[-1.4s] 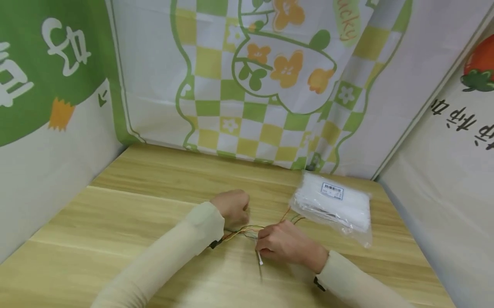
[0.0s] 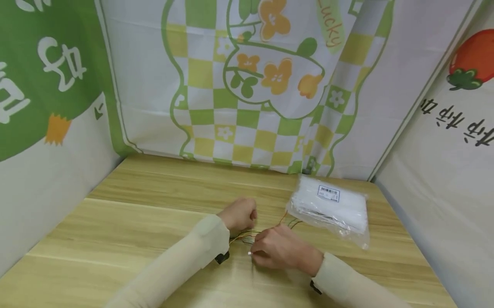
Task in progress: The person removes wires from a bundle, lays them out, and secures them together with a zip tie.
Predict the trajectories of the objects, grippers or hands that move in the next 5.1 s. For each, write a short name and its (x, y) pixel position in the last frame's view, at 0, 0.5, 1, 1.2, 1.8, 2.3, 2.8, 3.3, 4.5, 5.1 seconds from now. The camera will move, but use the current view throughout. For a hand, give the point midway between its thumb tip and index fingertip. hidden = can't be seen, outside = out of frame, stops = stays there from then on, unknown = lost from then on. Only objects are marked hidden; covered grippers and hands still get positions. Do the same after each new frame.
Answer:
white zip tie: (252, 240) (243, 245) (244, 248) (247, 242) (248, 235) (255, 234) (257, 236) (260, 237) (270, 243) (271, 237)
left hand: (246, 219) (247, 218) (247, 216) (247, 216) (247, 216) (251, 219) (251, 219) (254, 217) (259, 230) (255, 220)
right hand: (250, 253) (244, 238) (237, 266) (235, 282) (239, 239) (247, 216) (246, 219) (249, 217) (256, 215) (255, 223)

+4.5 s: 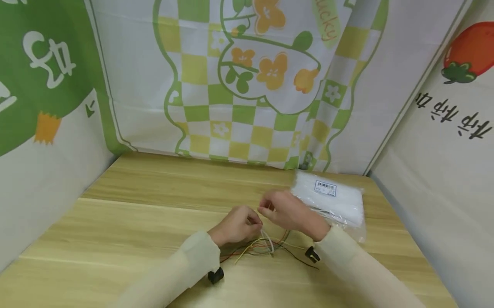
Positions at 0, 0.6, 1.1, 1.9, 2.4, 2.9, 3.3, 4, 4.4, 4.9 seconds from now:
bunch of thin colored wires: (268, 245) (268, 245) (268, 245) (249, 237) (242, 237) (239, 234) (242, 228) (242, 237) stops
white zip tie: (268, 240) (269, 234) (260, 226) (247, 233) (243, 232) (241, 230) (245, 229) (243, 231) (243, 232) (239, 228)
left hand: (256, 227) (253, 217) (256, 214) (237, 232) (230, 235) (224, 231) (223, 227) (231, 234) (232, 232) (238, 216)
right hand: (253, 212) (252, 220) (252, 212) (242, 216) (237, 216) (237, 214) (241, 214) (239, 215) (239, 216) (234, 213)

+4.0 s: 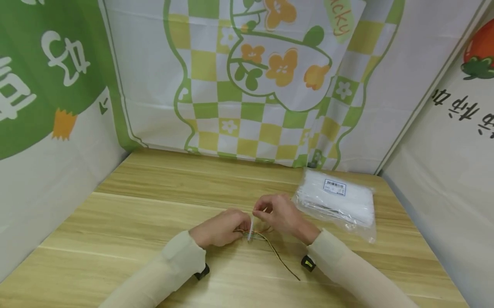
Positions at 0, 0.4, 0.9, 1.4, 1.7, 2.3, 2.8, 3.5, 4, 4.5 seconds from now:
bunch of thin colored wires: (250, 234) (249, 232) (249, 233) (249, 233) (249, 232) (249, 236) (250, 233) (245, 228) (243, 218) (244, 221)
white zip tie: (251, 228) (250, 229) (247, 225) (251, 227) (249, 222) (249, 224) (250, 213) (247, 204) (243, 189) (246, 194)
left hand: (239, 231) (240, 229) (246, 213) (245, 219) (244, 221) (243, 227) (242, 233) (236, 229) (236, 220) (224, 221)
right hand: (247, 213) (246, 213) (242, 210) (245, 205) (244, 198) (243, 207) (249, 191) (242, 182) (242, 221) (244, 224)

